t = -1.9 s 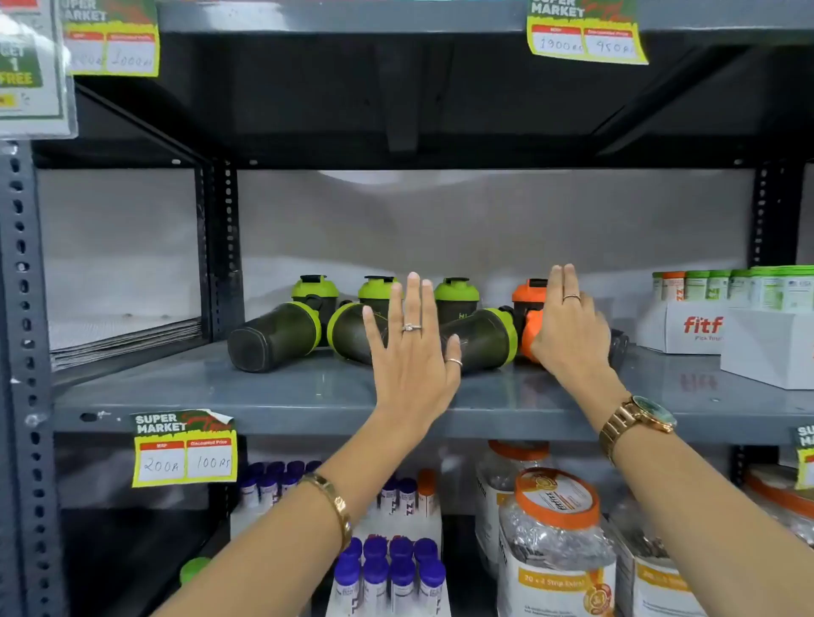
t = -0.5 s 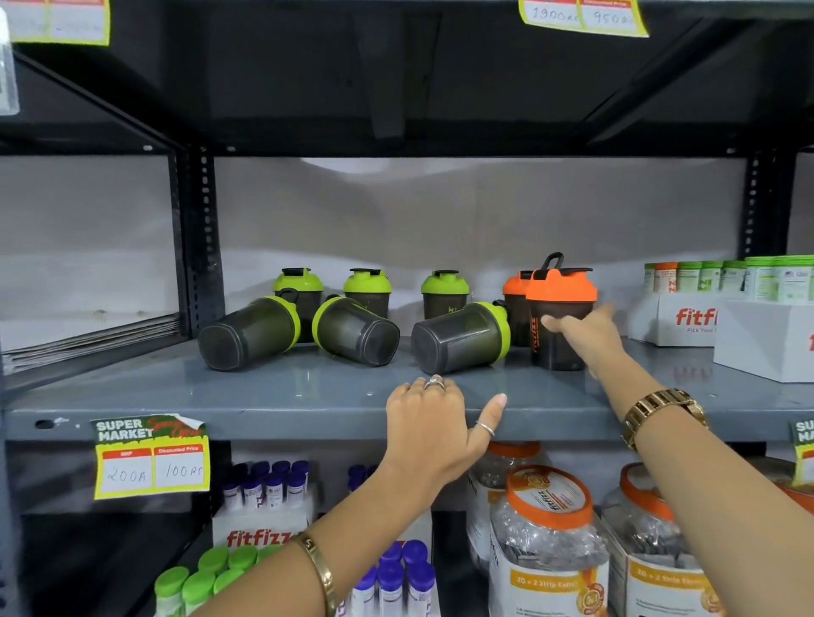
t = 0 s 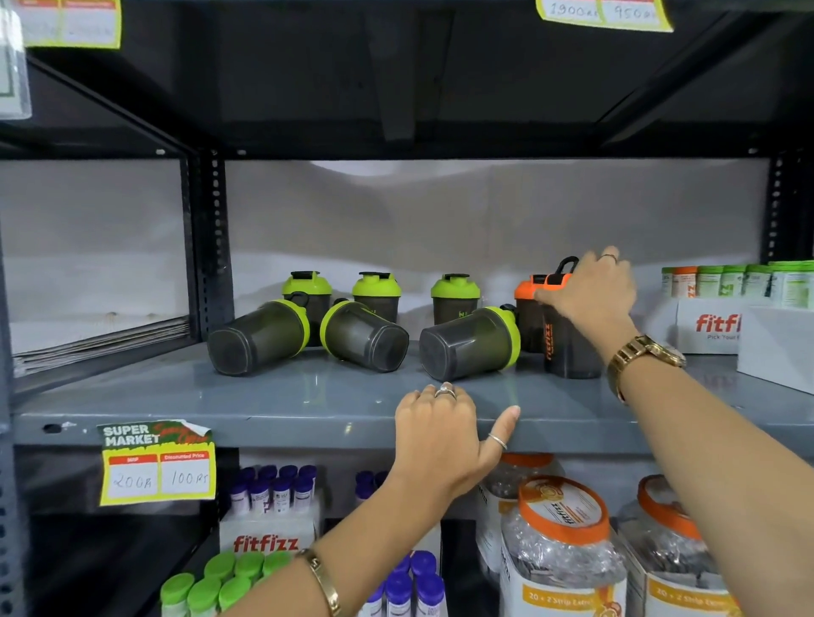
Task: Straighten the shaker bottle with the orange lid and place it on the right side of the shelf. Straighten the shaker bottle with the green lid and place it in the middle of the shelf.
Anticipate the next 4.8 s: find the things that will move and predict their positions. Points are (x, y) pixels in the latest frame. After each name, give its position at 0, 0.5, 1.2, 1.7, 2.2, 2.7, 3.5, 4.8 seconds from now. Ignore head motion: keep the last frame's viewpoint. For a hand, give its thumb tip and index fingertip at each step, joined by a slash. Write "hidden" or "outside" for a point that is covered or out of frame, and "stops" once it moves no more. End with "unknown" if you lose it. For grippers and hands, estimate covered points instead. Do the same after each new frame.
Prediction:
green-lid shaker bottle: (469, 343) (469, 343) (469, 343) (459, 341) (459, 327) (458, 330) (470, 325) (471, 324)
left hand: (505, 402)/(457, 431) (509, 401)/(458, 432) (466, 414)/(419, 425) (449, 416)/(409, 421) (448, 416)/(409, 422) (446, 418)/(407, 420) (449, 418)/(411, 417) (440, 424)/(401, 421)
right hand: (529, 285)/(595, 263) (561, 299)/(557, 280) (476, 295)/(503, 321) (451, 318)/(472, 322) (454, 342)/(489, 283) (426, 275)/(471, 257) (471, 258)/(478, 263) (478, 253)/(472, 234)

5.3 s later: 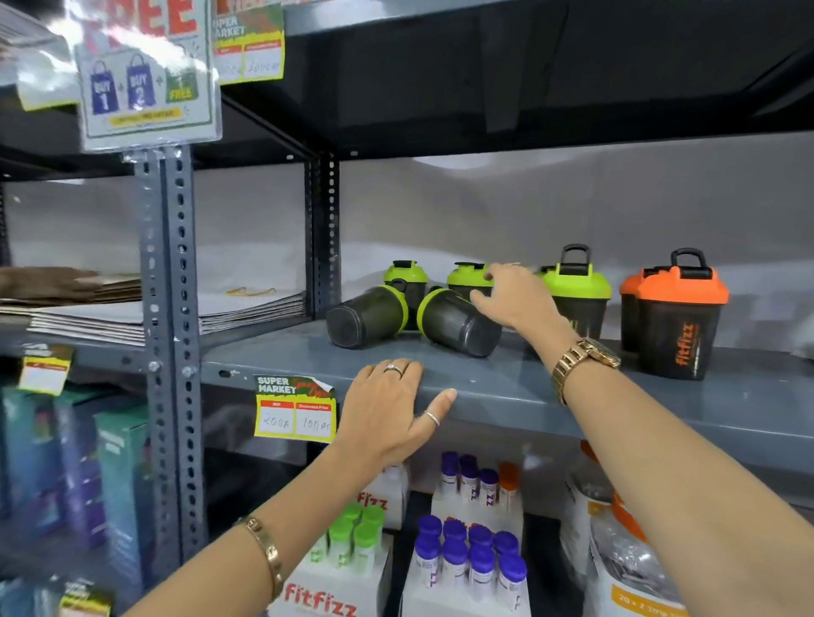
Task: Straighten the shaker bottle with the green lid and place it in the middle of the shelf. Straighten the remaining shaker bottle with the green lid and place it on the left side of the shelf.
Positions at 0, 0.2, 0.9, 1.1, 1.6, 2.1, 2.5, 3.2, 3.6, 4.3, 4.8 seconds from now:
green-lid shaker bottle: (459, 322) (457, 322) (457, 293) (461, 306) (455, 308) (462, 308) (462, 308) (449, 302) stops
green-lid shaker bottle: (368, 317) (368, 317) (368, 317) (368, 317) (368, 317) (368, 317) (368, 317) (364, 317) (353, 309) (370, 300) (375, 300)
left hand: (451, 387)/(416, 385) (430, 382)/(398, 376) (422, 385)/(392, 371) (423, 384)/(393, 368) (422, 385)/(395, 366) (422, 384)/(393, 372) (419, 388)/(394, 368) (354, 377)/(332, 353) (354, 379)/(334, 350) (355, 381)/(332, 353) (361, 381)/(334, 349)
right hand: (476, 287)/(490, 276) (443, 304)/(477, 293) (434, 301)/(478, 281) (442, 313)/(499, 287) (427, 259)/(477, 233) (461, 288)/(478, 266) (452, 278)/(476, 249) (353, 285)/(389, 295) (341, 295)/(372, 298) (348, 238)/(413, 230) (365, 260)/(387, 250)

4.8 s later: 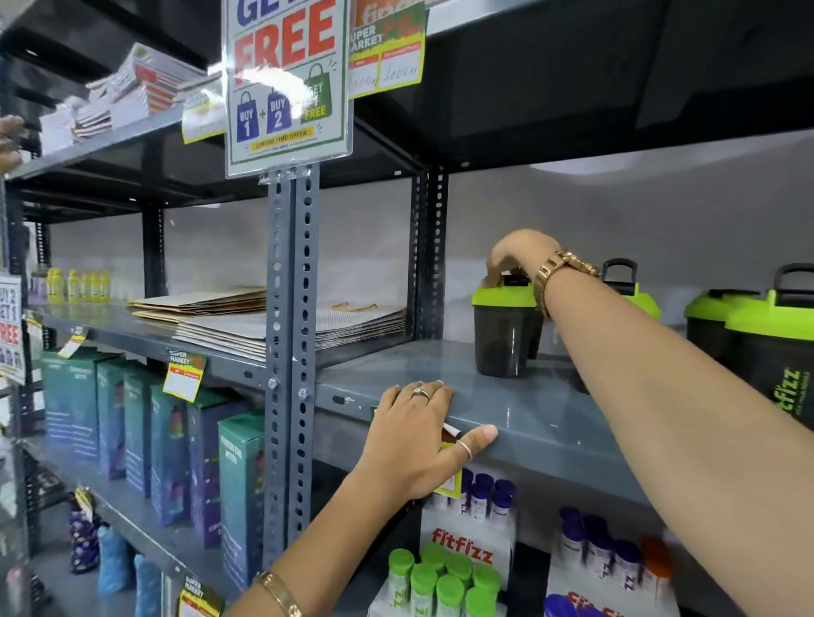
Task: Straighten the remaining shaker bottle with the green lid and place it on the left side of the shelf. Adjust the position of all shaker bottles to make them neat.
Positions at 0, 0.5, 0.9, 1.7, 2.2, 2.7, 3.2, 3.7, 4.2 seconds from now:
green-lid shaker bottle: (504, 328) (499, 330) (505, 330) (508, 330) (507, 330) (505, 329) (527, 330) stops
left hand: (500, 432)/(454, 382) (500, 433)/(454, 382) (492, 430)/(456, 380) (510, 374)/(459, 337) (512, 376)/(491, 346) (510, 374)/(483, 344) (546, 345)/(513, 280) (780, 366)/(703, 284) (812, 417)/(720, 355)
right hand: (487, 280)/(510, 268) (526, 269)/(488, 279) (529, 265)/(498, 270) (589, 336)/(661, 290) (577, 368)/(650, 344) (582, 371)/(652, 341) (644, 398)/(687, 359) outside outside

